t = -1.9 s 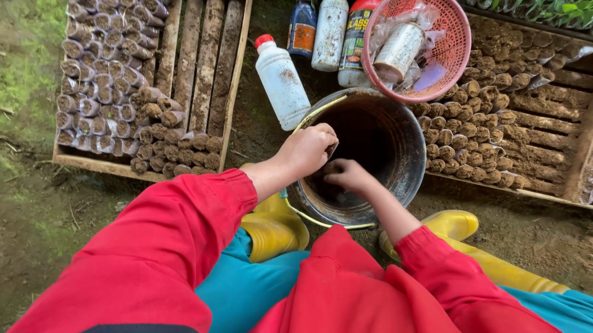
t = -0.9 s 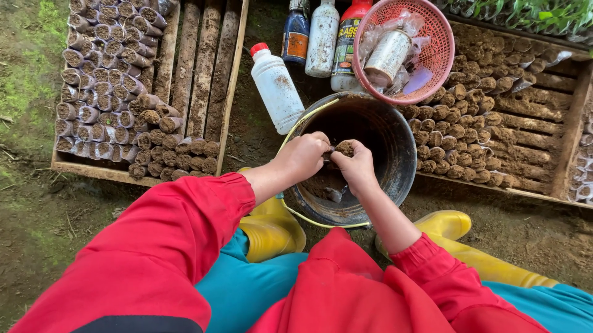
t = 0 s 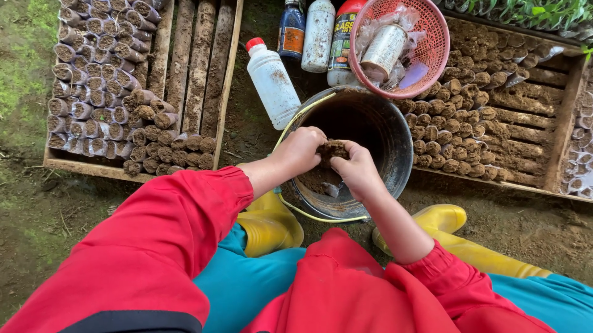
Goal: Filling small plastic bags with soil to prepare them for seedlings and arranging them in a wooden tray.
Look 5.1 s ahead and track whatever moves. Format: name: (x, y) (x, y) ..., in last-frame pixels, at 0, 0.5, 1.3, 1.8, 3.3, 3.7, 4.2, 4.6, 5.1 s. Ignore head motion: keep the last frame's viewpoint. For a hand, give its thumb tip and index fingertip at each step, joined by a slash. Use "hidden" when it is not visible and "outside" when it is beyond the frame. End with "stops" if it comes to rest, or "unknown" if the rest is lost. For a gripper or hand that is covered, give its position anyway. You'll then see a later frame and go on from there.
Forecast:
small plastic seedling bag: (324, 151) (326, 148) (336, 144) (331, 137) (330, 145) stops
left hand: (320, 156)/(325, 146) (323, 155)/(331, 141) (322, 154)/(335, 124) (333, 151)/(343, 127) (339, 160)/(327, 147) (336, 162)/(326, 150) (337, 159)/(333, 146) (337, 158)/(330, 149) (337, 157)/(328, 149)
right hand: (331, 161)/(330, 145) (334, 152)/(341, 133) (340, 147)/(339, 131) (351, 126)/(347, 111) (350, 156)/(341, 139) (347, 157)/(337, 146) (340, 154)/(345, 140) (353, 142)/(349, 137) (342, 155)/(341, 140)

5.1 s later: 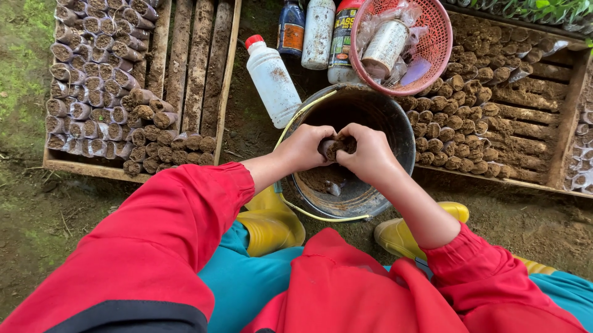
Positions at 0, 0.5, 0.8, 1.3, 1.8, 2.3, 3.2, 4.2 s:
small plastic seedling bag: (329, 149) (330, 149) (328, 148) (327, 134) (325, 141) (331, 146) (329, 148) (342, 146)
left hand: (336, 156)/(327, 148) (336, 159)/(331, 146) (335, 159)/(326, 150) (336, 149)/(337, 126) (336, 156)/(337, 134) (339, 162)/(338, 142) (332, 159)/(334, 146) (335, 160)/(346, 129)
right hand: (341, 154)/(340, 139) (345, 149)/(344, 137) (349, 155)/(339, 141) (350, 138)/(342, 131) (320, 181)/(317, 175) (378, 109)/(367, 119) (356, 164)/(325, 134) (346, 165)/(339, 121)

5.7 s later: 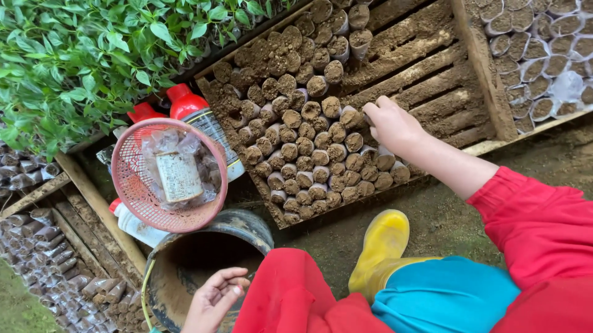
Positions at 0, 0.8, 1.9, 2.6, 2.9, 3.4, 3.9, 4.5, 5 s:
small plastic seedling bag: (370, 123) outside stops
small plastic seedling bag: (280, 297) (280, 297) (280, 297) (280, 297) (280, 286) (279, 266) outside (218, 332) (223, 327)
left hand: (238, 291)/(243, 273) (252, 304)/(255, 285) outside/(203, 305) outside outside (229, 320)/(222, 307) (221, 323)/(218, 292) (220, 315)/(216, 286) (212, 310)/(209, 285)
right hand: (376, 129)/(372, 117) (384, 139)/(373, 121) (316, 207)/(313, 201) (287, 257)/(269, 249) (313, 260)/(315, 245) (307, 250)/(304, 247) (258, 302)/(248, 313) (268, 292)/(248, 273) (257, 280)/(260, 278)

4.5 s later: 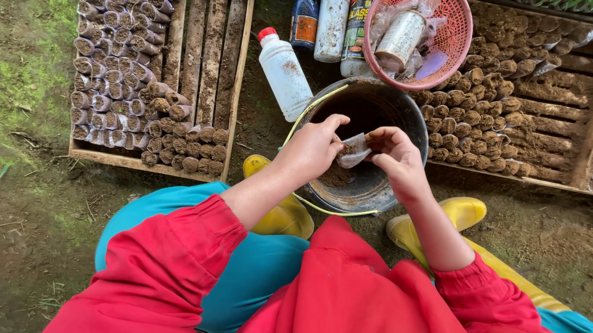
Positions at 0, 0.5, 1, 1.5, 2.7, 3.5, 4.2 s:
small plastic seedling bag: (353, 151) (350, 152) (345, 148) (341, 150) (334, 143) stops
left hand: (338, 146)/(345, 123) (332, 138)/(340, 118) (342, 146)/(342, 128) (328, 142)/(333, 144) (322, 137)/(328, 144) (329, 144)/(326, 144) (330, 149)/(338, 135)
right hand: (374, 158)/(371, 134) (364, 147)/(361, 149) (356, 151)/(353, 150) (357, 144)/(357, 130) (354, 152)/(355, 135) (343, 152)/(349, 126) (345, 157)/(342, 134)

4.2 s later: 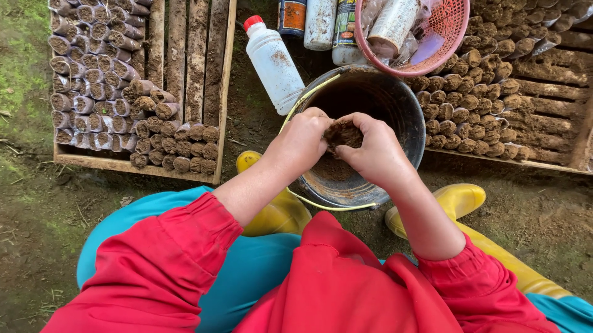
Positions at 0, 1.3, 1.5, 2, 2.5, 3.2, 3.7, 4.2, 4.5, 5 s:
small plastic seedling bag: (329, 139) (332, 138) (330, 137) (331, 142) (333, 142) (334, 143) (330, 144) (331, 143) (334, 141) (341, 135)
left hand: (324, 142)/(331, 127) (324, 146)/(335, 132) (323, 145)/(333, 132) (328, 150)/(335, 136) (328, 149)/(335, 131) (328, 151)/(334, 135) (326, 150)/(330, 135) (326, 150)/(330, 134) (327, 148)/(335, 133) (331, 157)/(338, 117)
right hand: (339, 150)/(335, 126) (326, 172)/(326, 163) (333, 169)/(329, 163) (336, 143)/(340, 134) (345, 141)/(351, 128) (346, 145)/(341, 131) (345, 152)/(342, 131) (342, 158)/(339, 129) (341, 142)/(351, 115) (348, 135)/(350, 110)

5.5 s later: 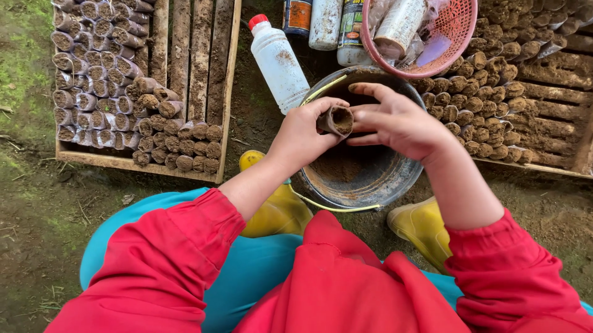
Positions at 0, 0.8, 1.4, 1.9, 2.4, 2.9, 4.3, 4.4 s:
small plastic seedling bag: (336, 121) (338, 125) (340, 132) (342, 133) (340, 132) (339, 134) (335, 142) (343, 137)
left hand: (342, 134)/(347, 105) (349, 144)/(352, 115) (350, 147)/(354, 122) (350, 147)/(351, 126) (353, 148)/(356, 120) (350, 150)/(354, 121) (350, 157)/(349, 129) (351, 154)/(354, 123)
right hand: (358, 115)/(354, 88) (344, 167)/(340, 162) (388, 85)/(374, 100) (369, 119)/(353, 120) (337, 145)/(329, 133) (343, 152)/(345, 146) (360, 159)/(336, 123) (378, 159)/(369, 99)

